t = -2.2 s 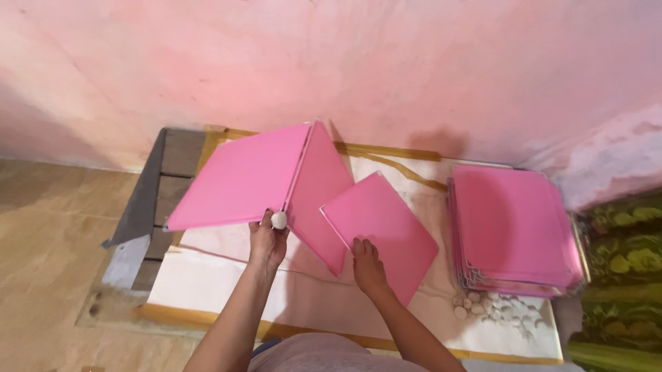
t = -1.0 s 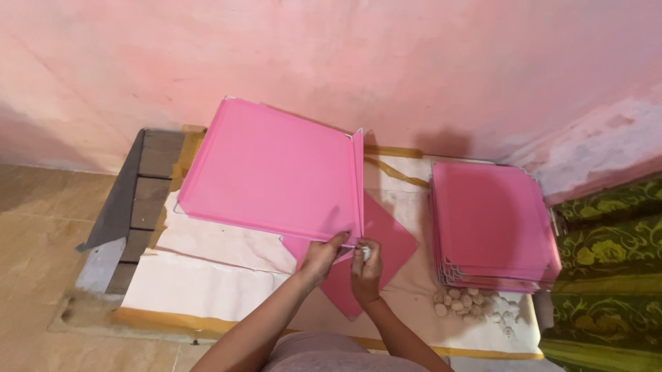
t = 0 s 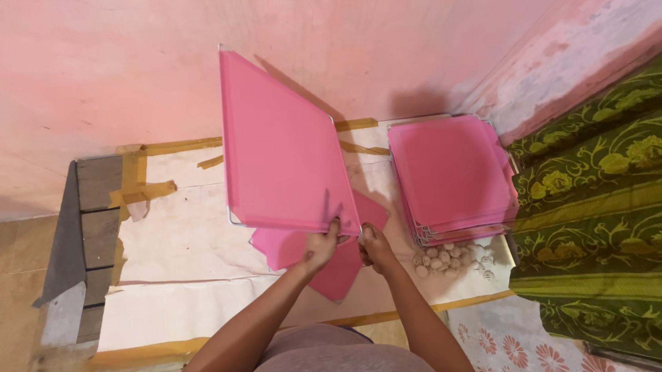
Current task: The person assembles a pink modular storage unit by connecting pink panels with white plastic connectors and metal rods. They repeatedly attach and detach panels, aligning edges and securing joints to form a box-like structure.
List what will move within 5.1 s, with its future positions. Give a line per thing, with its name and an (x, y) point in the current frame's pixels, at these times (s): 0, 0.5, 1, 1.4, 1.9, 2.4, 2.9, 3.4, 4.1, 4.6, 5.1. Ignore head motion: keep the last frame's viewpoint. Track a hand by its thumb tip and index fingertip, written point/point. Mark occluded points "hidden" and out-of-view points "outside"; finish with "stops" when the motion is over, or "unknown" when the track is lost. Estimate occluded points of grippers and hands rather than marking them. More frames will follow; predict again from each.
pink square panel: (281, 155) (268, 165) (230, 200) (264, 217) (262, 207) (254, 208) (259, 209) (261, 217) (274, 205) (269, 193) (252, 183)
pink square panel: (331, 212) (327, 208) (323, 193) (330, 202) (334, 205) (324, 200) (277, 218) (332, 215) (351, 210) (327, 235) (327, 235)
white round plastic connector: (363, 232) (361, 226) (365, 227) (356, 235) (355, 234) (354, 216) hidden hidden hidden (330, 240) (312, 204)
left hand: (336, 219)/(336, 204) (324, 215)/(325, 206) (260, 214)/(269, 209) (279, 236)/(289, 236) (285, 222)/(298, 219) (282, 215)/(290, 212) (283, 214)/(291, 211) (284, 236)/(292, 234) (282, 246)/(288, 241) (272, 244)/(275, 234) (253, 250)/(259, 233)
right hand: (365, 228)/(363, 236) (365, 219)/(360, 227) (369, 218)/(368, 227) (359, 225)/(358, 239) (357, 221)/(359, 237) (346, 214)/(355, 218) (362, 208)/(357, 216) (356, 225)/(354, 234) (362, 253)/(359, 255) (328, 236)/(323, 233) (319, 202)/(313, 196)

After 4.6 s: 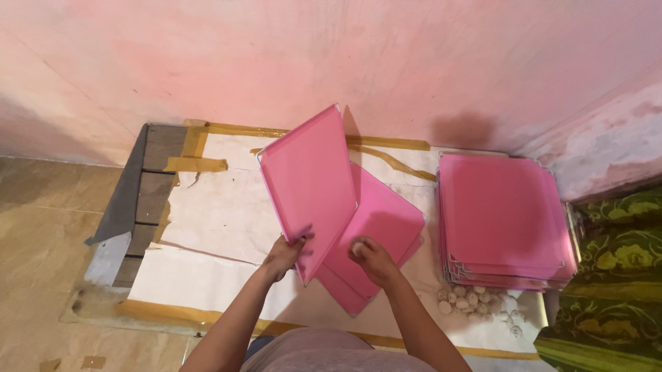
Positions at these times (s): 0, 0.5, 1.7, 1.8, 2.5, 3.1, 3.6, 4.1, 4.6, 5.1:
pink square panel: (310, 189) (299, 176) (287, 159) (289, 159) (291, 169) (302, 174) (299, 167) (305, 174) (307, 177) (304, 182)
white round plastic connector: (358, 248) (349, 209) (387, 190) (387, 190) (380, 187) (376, 185) (376, 185) (377, 186) (377, 185) (373, 182)
left hand: (303, 237)/(307, 229) (286, 239)/(294, 224) (262, 233)/(269, 221) (262, 234)/(270, 221) (268, 246)/(276, 232) (273, 253)/(279, 242) (272, 249)/(278, 239) (272, 250)/(278, 241) (272, 254)/(277, 246) (263, 254)/(269, 244)
right hand: (357, 244)/(352, 239) (357, 208)/(352, 201) (388, 196)/(391, 182) (387, 195)/(389, 183) (378, 191)/(381, 178) (375, 189)/(375, 179) (376, 190)/(377, 180) (375, 192)/(375, 179) (376, 189)/(377, 174) (373, 186)/(372, 170)

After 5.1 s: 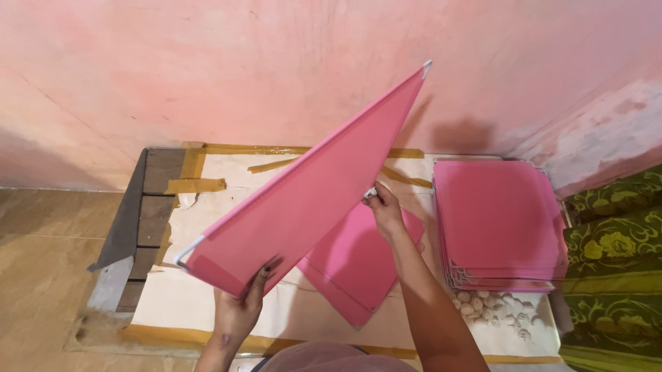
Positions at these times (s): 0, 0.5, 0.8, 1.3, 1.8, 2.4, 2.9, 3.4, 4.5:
pink square panel: (302, 196) (292, 201) (295, 202) (284, 202) (244, 222) (213, 204) (213, 214) stops
pink square panel: (360, 254) (360, 254) (360, 254) (360, 254) (360, 254) (345, 228) (350, 232) (360, 232) (350, 202)
white round plastic connector: (370, 192) (371, 190) (373, 190) (370, 190) (323, 198) (241, 190) (238, 188) (247, 188) (240, 188)
left hand: (266, 269)/(271, 259) (258, 276)/(261, 266) (263, 277)/(266, 267) (262, 282)/(264, 269) (170, 284)/(167, 274) (197, 247)/(202, 246) (195, 256)/(178, 242) (201, 231)/(192, 215) (196, 225)/(192, 207)
right hand: (370, 196)/(369, 180) (369, 192)/(366, 183) (368, 193)/(368, 182) (365, 192)/(365, 182) (332, 208)/(346, 189) (319, 267)/(317, 261) (327, 278)/(328, 271) (351, 285)/(362, 263) (363, 243)/(359, 230)

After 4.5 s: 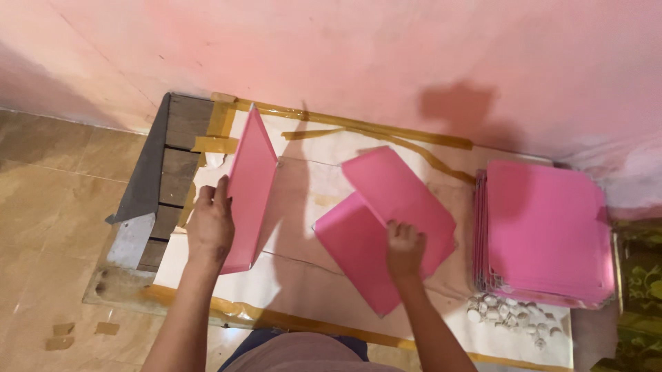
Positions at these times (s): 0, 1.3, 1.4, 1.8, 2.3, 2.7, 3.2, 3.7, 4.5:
pink square panel: (248, 191) (222, 183) (224, 182) (223, 183) (223, 183) (221, 183) (223, 183) (223, 194) (228, 191)
pink square panel: (401, 202) (291, 149) (293, 148) (292, 148) (295, 151) (295, 150) (297, 149) (298, 150) (304, 148)
left hand: (227, 200)/(225, 178) (197, 210)/(202, 175) (198, 211)/(203, 175) (196, 211)/(200, 175) (196, 211)/(200, 176) (194, 211)/(198, 177) (200, 208)/(201, 176) (237, 121)/(231, 99) (250, 110)/(252, 106)
right hand: (395, 240)/(393, 225) (336, 147)/(338, 144) (338, 147)/(339, 143) (338, 146)/(338, 141) (335, 148)/(337, 147) (336, 149)/(337, 146) (336, 149)/(338, 146) (327, 148)/(327, 139) (325, 141)/(326, 138)

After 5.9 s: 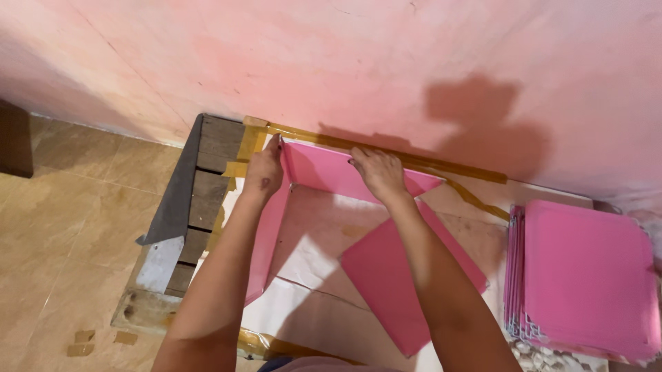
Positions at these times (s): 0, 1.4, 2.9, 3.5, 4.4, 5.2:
pink square panel: (266, 227) (260, 207) stops
pink square panel: (346, 174) (359, 162) (359, 162) (359, 162) (376, 148) (380, 143)
white round plastic connector: hidden hidden (384, 296) (383, 247) (400, 218) (405, 201)
white round plastic connector: hidden hidden (358, 286) (346, 240) hidden hidden
left hand: (277, 148)/(278, 133) (417, 297)/(422, 280) (366, 288)/(365, 282) (344, 242)/(347, 233) (452, 160)/(447, 152) (457, 160)/(446, 159)
right hand: (351, 163)/(357, 158) (463, 336)/(470, 329) (381, 303)/(384, 289) (385, 254)/(386, 241) (397, 222)/(398, 212) (402, 205)/(408, 196)

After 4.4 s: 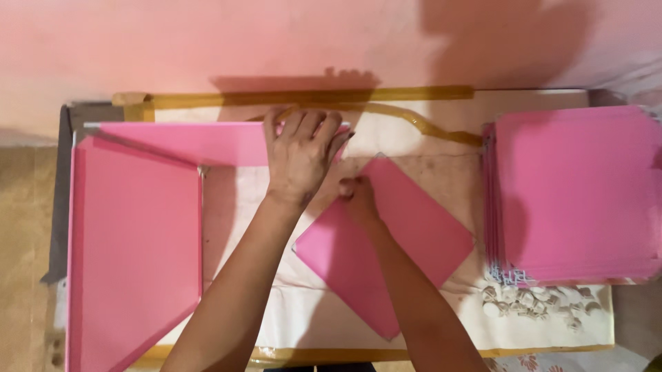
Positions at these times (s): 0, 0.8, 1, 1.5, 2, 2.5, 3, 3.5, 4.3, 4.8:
white round plastic connector: (345, 190) (345, 170) stops
left hand: (346, 129)/(334, 120) (348, 129)/(331, 132) (344, 133)/(329, 133) (341, 136)/(326, 138) (340, 137)/(326, 137) (341, 137)/(326, 137) (335, 135)/(321, 136) (338, 138)/(324, 140) stops
right hand: (343, 195)/(341, 184) (342, 176)/(346, 163) (342, 175)/(347, 161) (347, 173)/(347, 160) (346, 172)/(343, 164) (344, 173)/(344, 164) (345, 174)/(343, 162) stops

